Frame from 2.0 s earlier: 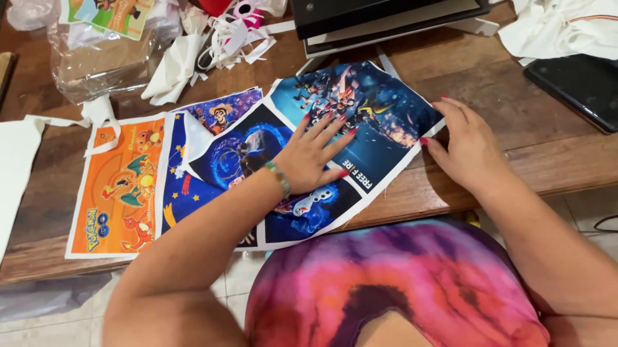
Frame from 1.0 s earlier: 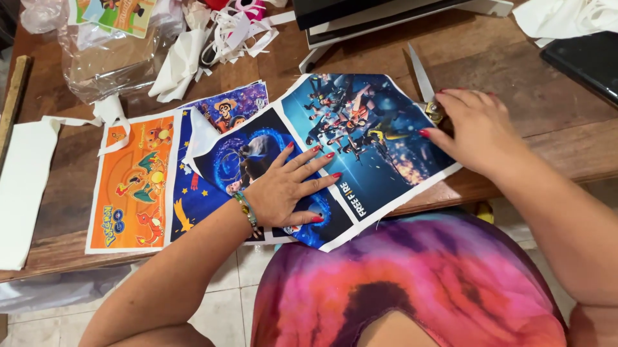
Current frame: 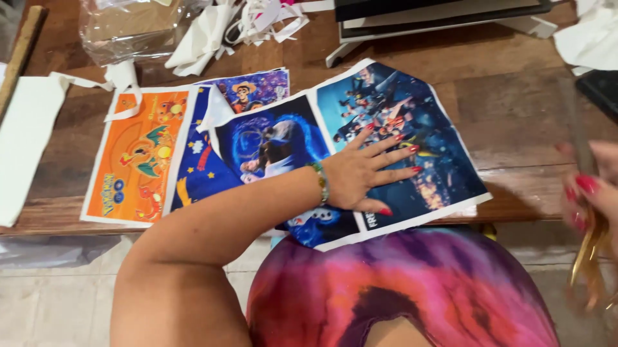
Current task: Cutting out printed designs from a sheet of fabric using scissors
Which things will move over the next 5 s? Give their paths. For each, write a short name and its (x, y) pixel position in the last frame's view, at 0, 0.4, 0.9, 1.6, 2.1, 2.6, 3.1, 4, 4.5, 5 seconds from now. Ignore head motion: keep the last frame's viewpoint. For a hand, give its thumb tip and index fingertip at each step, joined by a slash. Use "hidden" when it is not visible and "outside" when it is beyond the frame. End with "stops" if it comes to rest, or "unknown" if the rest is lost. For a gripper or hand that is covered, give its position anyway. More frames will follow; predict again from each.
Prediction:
gold-handled scissors: (589, 198) (521, 307) (542, 309) (525, 285) (526, 288) (551, 300) (506, 315) (476, 253) (482, 257) (465, 231)
fabric sheet with cartoon prints: (263, 159) (305, 143) (309, 145) (304, 150) (300, 153) (293, 153) (291, 146) stops
left hand: (389, 211)/(415, 171) (469, 171)/(494, 132) (354, 175)/(359, 124) (338, 162)/(340, 161) (340, 184)/(335, 168) (372, 205)/(398, 166) (370, 202)/(393, 162) (372, 206)/(385, 146) (374, 208)/(380, 136) (375, 208)/(379, 136)
right hand: (570, 174)/(553, 149) (511, 342)/(494, 310) (534, 344)/(521, 318) outside/(504, 295) (537, 334)/(524, 306) outside/(543, 330) outside/(515, 340) (488, 302)/(479, 293) (491, 306)/(483, 301) (476, 279)/(469, 275)

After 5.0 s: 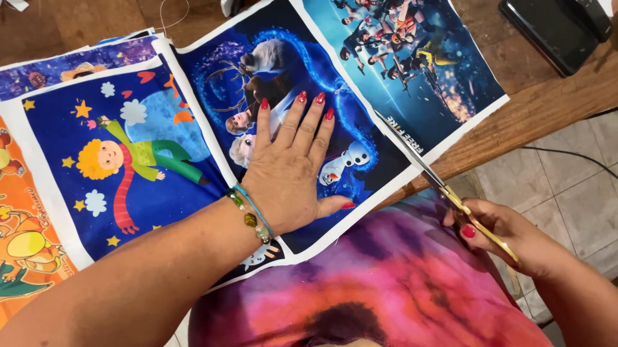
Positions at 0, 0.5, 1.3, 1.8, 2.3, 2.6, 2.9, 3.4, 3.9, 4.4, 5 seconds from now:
gold-handled scissors: (447, 193) (453, 195) (441, 182) (439, 174) (435, 172) (433, 166) (430, 164) (430, 157) (429, 154) (426, 143) (422, 134)
fabric sheet with cartoon prints: (214, 159) (215, 158) (214, 154) (215, 156) (217, 156) (219, 154) (219, 154) (223, 154) (228, 152) stops
left hand: (354, 204)/(333, 114) (354, 204)/(332, 115) (361, 209)/(335, 118) (361, 212)/(335, 121) (362, 213)/(334, 123) (362, 215)/(333, 125) (362, 216)/(334, 126) (364, 218)/(334, 129) (364, 220)/(335, 130) (368, 219)/(350, 136) (370, 219)/(355, 138)
right hand: (462, 232)/(448, 227) (467, 235)/(458, 238) (456, 225)/(449, 223) (460, 216)/(443, 210) (455, 212)/(446, 213) (452, 206)/(438, 203) (448, 203)/(435, 202) (448, 199)/(436, 197) (446, 193)/(438, 198) (446, 184)/(438, 187) (441, 179)/(437, 182)

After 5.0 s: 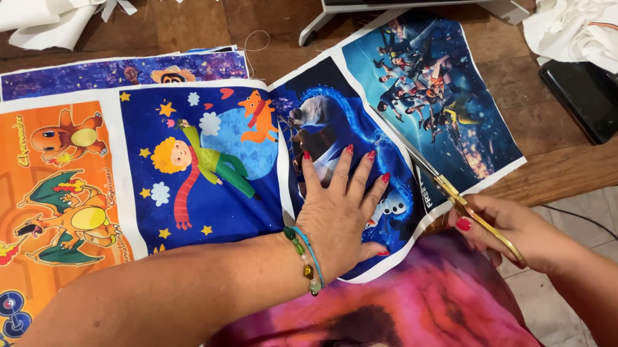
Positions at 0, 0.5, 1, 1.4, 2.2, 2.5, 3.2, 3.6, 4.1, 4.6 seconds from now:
gold-handled scissors: (444, 183) (440, 176) (438, 172) (436, 169) (439, 170) (467, 190) (415, 217) (414, 244) (438, 260) (457, 222)
fabric sheet with cartoon prints: (280, 168) (281, 167) (282, 166) (282, 163) (283, 163) (282, 164) (288, 179) (288, 179) (288, 179) (270, 177)
left hand: (392, 251)/(389, 177) (393, 250)/(390, 179) (393, 249)/(392, 180) (393, 250)/(393, 181) (390, 251)/(395, 185) (389, 250)/(392, 186) (407, 200)/(424, 207) (423, 241)/(440, 249) (404, 263)/(413, 200) (361, 255)/(360, 162)
right hand: (457, 226)/(451, 228) (452, 219)/(450, 222) (450, 211)/(450, 221) (448, 204)/(454, 223) (459, 216)/(444, 210) (519, 250)/(463, 225) (509, 247)/(498, 237) (477, 284)/(448, 268) (513, 312)/(434, 257) (517, 270)/(459, 257)

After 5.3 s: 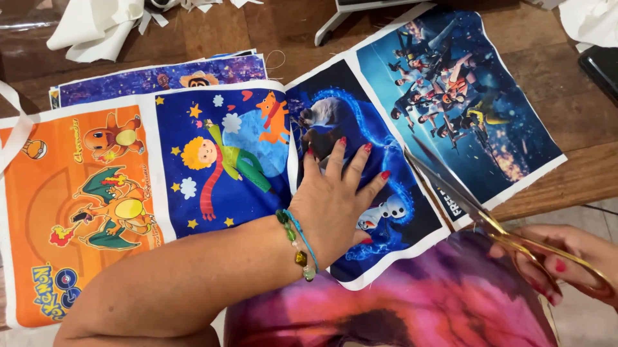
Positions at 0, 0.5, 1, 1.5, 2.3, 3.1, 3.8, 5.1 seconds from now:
gold-handled scissors: (486, 222) (444, 185) (436, 171) (433, 164) (423, 148) (415, 133) (409, 122) (405, 123)
fabric sheet with cartoon prints: (288, 169) (288, 165) (287, 166) (286, 166) (281, 163) (272, 162) (271, 161) (211, 201)
left hand: (374, 240)/(388, 176) (377, 250)/(394, 185) (376, 251)/(396, 184) (378, 251)/(396, 184) (380, 249)/(396, 185) (380, 248)/(398, 184) (381, 249)/(399, 184) (345, 56)/(339, 73)
right hand: (549, 262)/(490, 257) (469, 221)/(452, 221) (454, 210)/(443, 203) (452, 200)/(442, 200) (433, 178)/(444, 186) (427, 164)/(444, 174) (419, 147)/(437, 161) (418, 162)/(411, 154)

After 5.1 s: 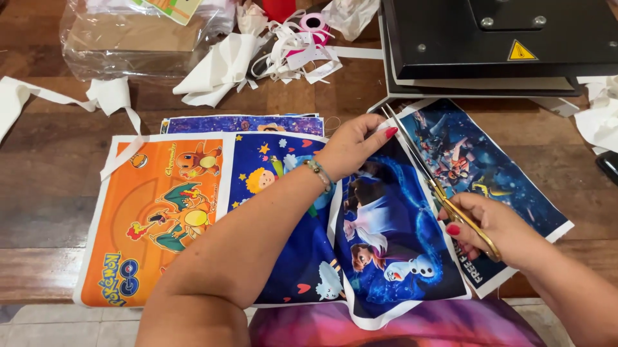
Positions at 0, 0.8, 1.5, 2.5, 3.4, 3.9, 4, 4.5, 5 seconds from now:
gold-handled scissors: (436, 190) (433, 182) (425, 172) hidden outside outside outside outside (612, 341)
fabric sheet with cartoon prints: (280, 218) (276, 215) (273, 217) (257, 199) (302, 215) stops
Free Fire fabric panel: (478, 188) (478, 188) (478, 188) (478, 188) (474, 198) (463, 199) (451, 196) (450, 218) (453, 212)
left hand: (393, 128)/(386, 140) (387, 131)/(382, 147) (385, 133)/(378, 148) (243, 53)/(237, 60) (498, 241)/(523, 199) (463, 168)/(444, 154) (440, 172)/(427, 167) (416, 214)/(426, 182) (467, 254)/(488, 241)
right hand: (447, 226)/(440, 218) (441, 217)/(435, 208) (432, 210)/(433, 198) (587, 269)/(577, 248) outside (617, 298)/(616, 278) (616, 300)/(614, 275) (608, 299)/(611, 273) outside

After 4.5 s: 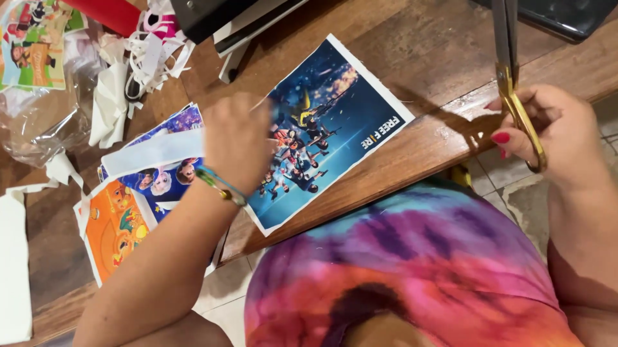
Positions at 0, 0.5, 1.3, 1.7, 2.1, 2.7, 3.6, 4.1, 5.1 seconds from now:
gold-handled scissors: (506, 81) (588, 168) (511, 177) (504, 179) (505, 177) (508, 179) (499, 178) (502, 182) (505, 186)
Free Fire fabric panel: (309, 135) (314, 128) (336, 135) (334, 135) (334, 134) (334, 136) (336, 139) stops
left hand: (286, 146)/(275, 113) (347, 158)/(359, 138) (373, 182)/(389, 161) (372, 181)/(389, 162) (372, 181)/(390, 163) (372, 182)/(390, 163) (376, 188)/(392, 170) (377, 188)/(392, 172) (377, 192)/(395, 178)
right hand: (492, 140)/(500, 108) (586, 231)/(615, 182) (526, 227)/(521, 205) (513, 230)/(512, 202) (517, 230)/(513, 206) (517, 228)/(516, 211) (506, 235)/(513, 215) (509, 235)/(511, 219) (509, 237)/(514, 222)

